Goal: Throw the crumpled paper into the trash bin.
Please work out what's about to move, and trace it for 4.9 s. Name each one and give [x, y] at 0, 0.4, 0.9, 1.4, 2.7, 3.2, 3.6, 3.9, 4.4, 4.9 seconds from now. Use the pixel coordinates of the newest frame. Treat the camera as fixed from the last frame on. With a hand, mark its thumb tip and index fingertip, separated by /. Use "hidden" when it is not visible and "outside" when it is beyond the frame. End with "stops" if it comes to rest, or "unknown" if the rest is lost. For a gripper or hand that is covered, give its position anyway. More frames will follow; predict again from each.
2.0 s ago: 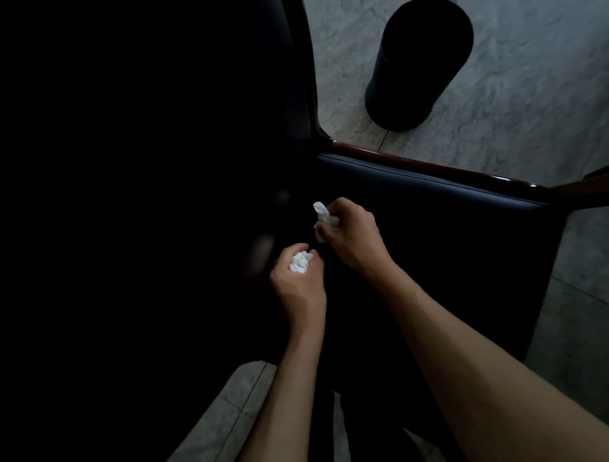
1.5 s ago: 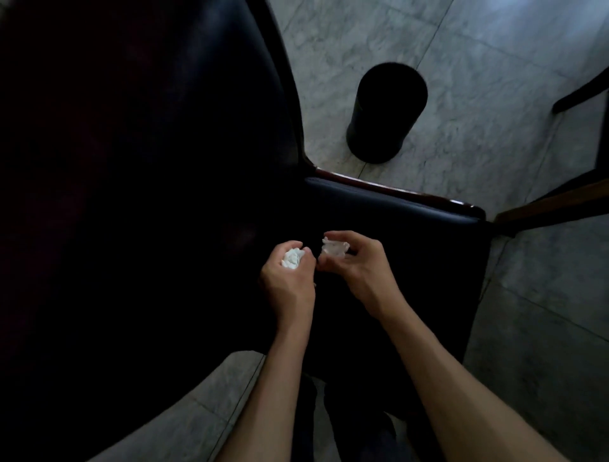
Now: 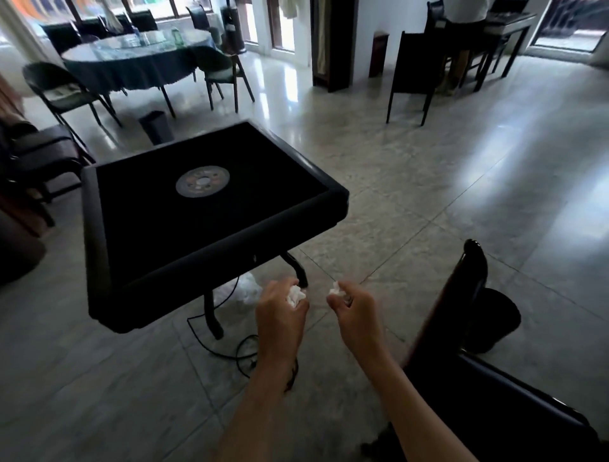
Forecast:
white crumpled paper ball: [295, 296] [268, 260] [311, 198] [371, 173] [571, 191] [559, 227] [526, 263] [508, 285] [502, 305] [498, 308]
white crumpled paper wad: [337, 291] [300, 259] [334, 199] [390, 177] [574, 208] [549, 240] [521, 278] [501, 296] [490, 315] [484, 314]
left hand: [302, 296]/[298, 281] [275, 261]/[273, 252] [316, 197]/[315, 188] [373, 176]/[374, 169] [574, 194]/[584, 193] [559, 230]/[567, 232] [527, 268]/[529, 268] [508, 289]/[510, 289] [503, 309]/[503, 309] [499, 313]/[498, 312]
right hand: [328, 295]/[332, 285] [291, 261]/[299, 256] [331, 196]/[339, 193] [388, 173]/[392, 175] [576, 202]/[583, 212] [555, 235]/[556, 247] [524, 274]/[525, 282] [504, 293]/[505, 300] [493, 312]/[494, 320] [489, 317]/[489, 324]

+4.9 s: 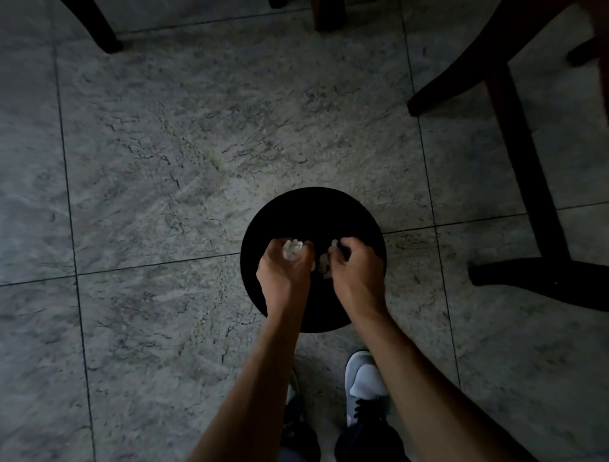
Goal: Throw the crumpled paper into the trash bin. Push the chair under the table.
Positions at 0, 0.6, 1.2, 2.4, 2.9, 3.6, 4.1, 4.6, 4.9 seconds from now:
left hand: [307, 239]/[298, 243] [307, 254]/[287, 230] unknown
right hand: [333, 246]/[338, 237] [345, 253]/[359, 224] unknown

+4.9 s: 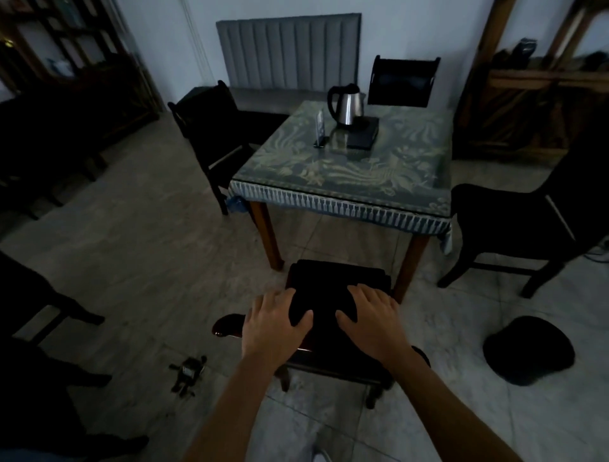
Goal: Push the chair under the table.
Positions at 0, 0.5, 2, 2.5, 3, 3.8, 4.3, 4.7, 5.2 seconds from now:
dark wooden chair with black seat: [326, 319] [326, 319] [330, 332] [319, 337] [315, 339] [319, 318] [325, 293] [331, 279] [336, 272]
left hand: [311, 311]/[292, 291] [306, 305]/[302, 299] [283, 327]/[276, 324] [255, 328]/[252, 321] [244, 328]/[248, 324] [255, 295]/[258, 293] [269, 259]/[268, 258] [281, 239]/[280, 240] [292, 224]/[291, 223]
right hand: [338, 311]/[350, 287] [349, 323]/[365, 304] [353, 341]/[355, 342] [323, 350]/[326, 349] [312, 353]/[315, 350] [317, 315]/[318, 312] [325, 275]/[329, 278] [335, 250]/[342, 254] [344, 234]/[348, 240]

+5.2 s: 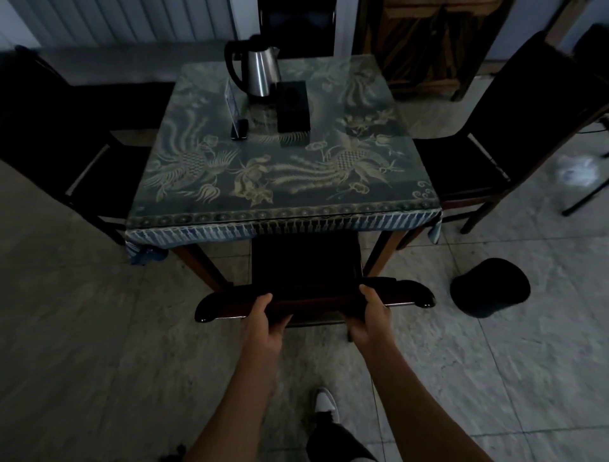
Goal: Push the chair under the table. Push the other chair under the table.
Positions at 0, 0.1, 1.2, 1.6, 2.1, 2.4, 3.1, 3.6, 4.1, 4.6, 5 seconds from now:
dark wooden chair with black seat: [309, 286] [309, 286] [38, 100] stops
left hand: [274, 296]/[269, 293] [274, 295]/[270, 292] [296, 271]/[270, 244] [284, 228]/[244, 183] [165, 218]/[140, 194] [26, 210]/outside outside outside outside outside outside
right hand: [355, 288]/[357, 287] [356, 288]/[357, 287] [345, 257]/[356, 226] [327, 221]/[342, 173] [208, 200]/[215, 168] [70, 196]/[81, 164] outside outside outside outside outside

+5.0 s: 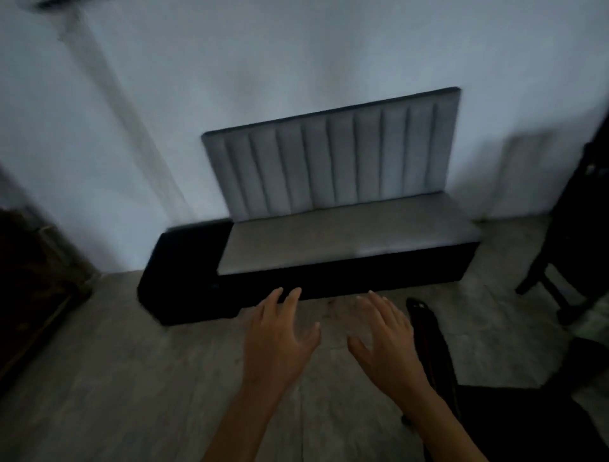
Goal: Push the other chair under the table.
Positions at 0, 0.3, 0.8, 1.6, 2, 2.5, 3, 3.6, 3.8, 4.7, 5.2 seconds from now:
dark wooden chair with black seat: [481, 410] [481, 410] [481, 410] [481, 410] [480, 414] [484, 431] [496, 454] outside outside outside outside
left hand: [317, 323]/[295, 288] [416, 286]/[407, 252] [532, 329]/[554, 294] [434, 362]/[420, 365] [441, 338]/[442, 356] [437, 356]/[437, 360] [446, 376]/[446, 379] [462, 397]/[456, 392] [470, 405]/[468, 404] [581, 422]/[572, 420] outside/[608, 422]
right hand: [350, 337]/[359, 304] [441, 307]/[466, 283] [566, 379]/outside [449, 432]/[422, 418] outside outside outside outside outside outside outside

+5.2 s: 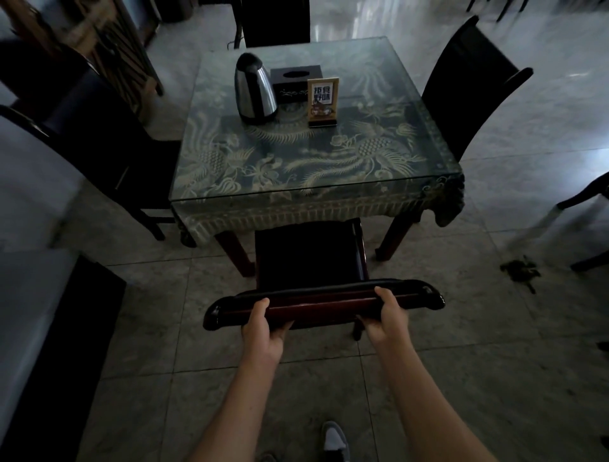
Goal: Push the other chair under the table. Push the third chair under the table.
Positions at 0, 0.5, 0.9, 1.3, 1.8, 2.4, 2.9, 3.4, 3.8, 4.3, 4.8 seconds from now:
left hand: [271, 299]/[268, 299] [268, 296]/[268, 299] [285, 312]/[293, 323] [277, 281]/[242, 235] [177, 268]/[147, 229] outside outside outside outside outside [13, 28]/[17, 15]
right hand: [371, 290]/[375, 290] [376, 285]/[374, 291] [368, 305]/[363, 317] [338, 251]/[356, 206] [219, 244]/[232, 193] [4, 208]/[12, 165] outside outside outside outside [36, 40]/[53, 29]

